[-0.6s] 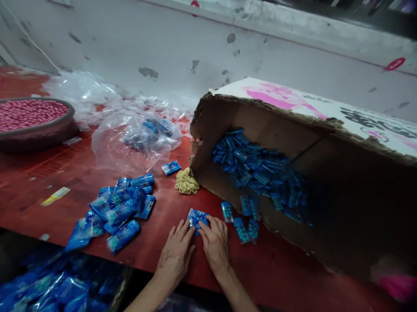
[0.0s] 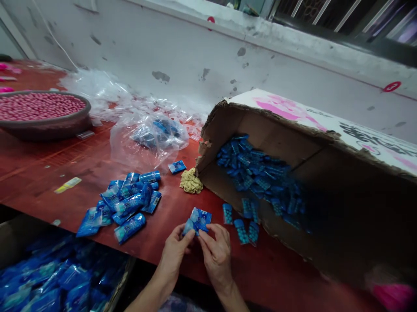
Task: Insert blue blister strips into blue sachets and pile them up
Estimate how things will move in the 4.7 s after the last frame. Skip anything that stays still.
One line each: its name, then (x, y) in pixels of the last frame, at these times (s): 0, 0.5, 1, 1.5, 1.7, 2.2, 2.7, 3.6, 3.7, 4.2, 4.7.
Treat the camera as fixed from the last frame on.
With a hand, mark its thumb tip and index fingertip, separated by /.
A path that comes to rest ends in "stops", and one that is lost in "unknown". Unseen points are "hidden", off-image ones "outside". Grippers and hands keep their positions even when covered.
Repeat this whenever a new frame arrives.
blue printed sachet: (190, 229) (196, 229) (195, 229) (200, 223) (199, 226) (198, 229) (200, 228) (200, 232) (198, 231) (198, 229) (202, 233)
left hand: (195, 230)/(194, 226) (174, 218)/(176, 210) (178, 229)/(181, 223) (197, 231)/(188, 220) (201, 229)/(200, 230) (199, 228)/(198, 233) (204, 228)/(200, 232) (200, 227)/(197, 233) (198, 226)/(194, 235) (193, 228)/(192, 232) (200, 228)/(199, 231)
right hand: (205, 235)/(198, 231) (189, 194)/(194, 184) (201, 219)/(200, 210) (208, 231)/(203, 224) (207, 234)/(206, 220) (205, 225)/(202, 231) (206, 225)/(201, 229) (212, 224)/(207, 237) (221, 217)/(220, 215) (222, 215)/(226, 200) (207, 227)/(207, 217)

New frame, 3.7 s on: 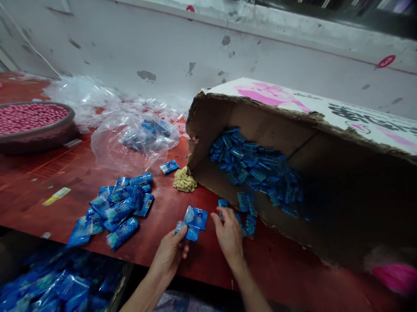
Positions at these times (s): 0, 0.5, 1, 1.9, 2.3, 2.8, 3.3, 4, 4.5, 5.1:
blue blister pack of teal beads: (223, 206) (218, 208) (224, 210) (224, 210) (222, 208) (219, 218) (213, 227) (212, 234) (194, 241) (197, 245)
left hand: (189, 226)/(187, 235) (186, 228)/(185, 233) (191, 228)/(191, 231) (193, 232)/(191, 239) (187, 230)/(187, 238) (186, 228)/(186, 238) (187, 229)/(190, 238) (184, 230)/(188, 240) (187, 228)/(188, 228) (194, 238)/(202, 230)
right hand: (214, 214)/(213, 212) (216, 212)/(220, 196) (198, 226)/(199, 215) (196, 225)/(198, 219) (220, 212)/(225, 202) (220, 218)/(220, 203) (213, 235)/(219, 215) (208, 244)/(218, 227) (196, 253)/(198, 239) (200, 259)/(203, 220)

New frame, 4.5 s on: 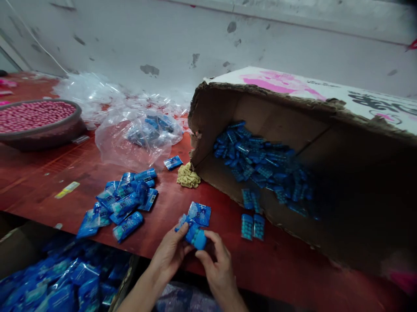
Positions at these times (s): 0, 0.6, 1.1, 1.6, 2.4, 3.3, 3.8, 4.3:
blue blister pack of teal beads: (247, 226) (247, 226) (247, 226) (247, 226) (247, 226) (227, 226) (219, 226) (212, 236)
blue printed sachet: (188, 229) (196, 232) (196, 230) (121, 210) stops
blue printed sachet: hidden hidden hidden (196, 218) (193, 224) (196, 228) (196, 229) (193, 228)
left hand: (190, 224)/(191, 224) (196, 234)/(205, 226) (196, 231)/(204, 234) (108, 211)/(136, 202) (198, 225)/(198, 226) (199, 226)/(197, 234) (194, 230)/(194, 233) (189, 228)/(191, 232)
right hand: (198, 248)/(201, 235) (202, 255)/(206, 216) (202, 247)/(206, 218) (205, 221)/(203, 212) (204, 229)/(204, 217) (232, 219)/(235, 215) (225, 217)/(221, 209) (217, 245)/(206, 225)

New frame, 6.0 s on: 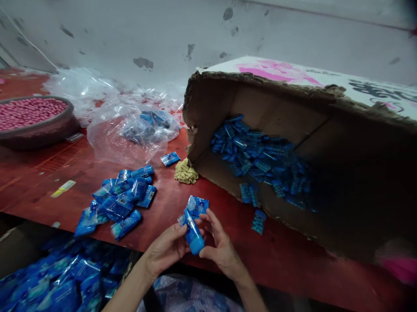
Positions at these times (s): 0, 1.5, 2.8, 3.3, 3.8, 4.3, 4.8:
blue blister pack of teal beads: (195, 240) (195, 230) (194, 236) (196, 239) (135, 203) hidden hidden
blue printed sachet: (190, 231) (189, 224) (191, 230) (194, 232) (137, 198) (146, 196) (139, 204)
filled blue sachet: (126, 224) (126, 224) (126, 224) (126, 224) (126, 224) (126, 224) (107, 237)
pile of filled blue sachets: (119, 196) (119, 196) (119, 196) (119, 196) (119, 196) (119, 196) (109, 197)
left hand: (188, 225)/(197, 221) (193, 224)/(202, 225) (193, 225)/(197, 226) (195, 233)/(205, 227) (147, 206)/(134, 195) (173, 213)/(170, 202) (156, 213)/(150, 201)
right hand: (199, 253)/(208, 211) (200, 238)/(204, 216) (197, 246)/(207, 217) (199, 258)/(204, 215) (203, 222)/(199, 212) (205, 208)/(202, 209) (205, 213)/(201, 212)

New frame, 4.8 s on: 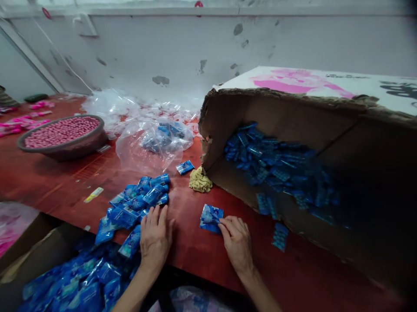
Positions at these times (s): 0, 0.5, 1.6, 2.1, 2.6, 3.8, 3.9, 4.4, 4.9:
blue blister pack of teal beads: (280, 237) (280, 237) (280, 237) (248, 231) (242, 232) (236, 237) (235, 238) (229, 242) (217, 246)
blue printed sachet: (159, 211) (153, 219) stops
blue printed sachet: (210, 225) (210, 222) (218, 232) (211, 232) (210, 230) (210, 233) stops
left hand: (174, 221)/(168, 208) (213, 226)/(214, 225) (222, 233)/(218, 237) (208, 231)/(208, 238) (208, 232)/(209, 235) (211, 233)/(210, 239) (210, 232)/(209, 237) (212, 233)/(212, 235) (208, 231)/(213, 232)
right hand: (222, 224)/(218, 222) (218, 226)/(220, 214) (240, 226)/(239, 237) (245, 230)/(247, 216) (246, 225)/(245, 218) (240, 233)/(242, 231) (239, 234)/(241, 232) (227, 242)/(233, 236) (221, 254)/(222, 232)

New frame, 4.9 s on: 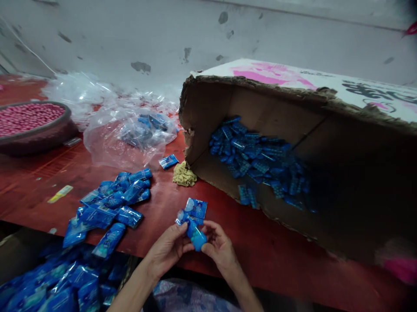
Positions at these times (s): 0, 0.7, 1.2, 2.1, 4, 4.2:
blue printed sachet: (130, 217) (130, 217) (130, 217) (121, 219) hidden hidden
blue printed sachet: (190, 228) (197, 235) (193, 227) (138, 179) hidden hidden
filled blue sachet: (109, 240) (109, 240) (109, 240) (109, 240) hidden (73, 234)
left hand: (189, 224)/(194, 225) (198, 238)/(205, 238) (193, 228)/(200, 231) (128, 184)/(131, 178) unknown
right hand: (201, 245)/(203, 224) (207, 258)/(204, 214) (196, 242)/(199, 214) (125, 217)/(132, 189) (177, 182)/(175, 174) (177, 179)/(176, 178)

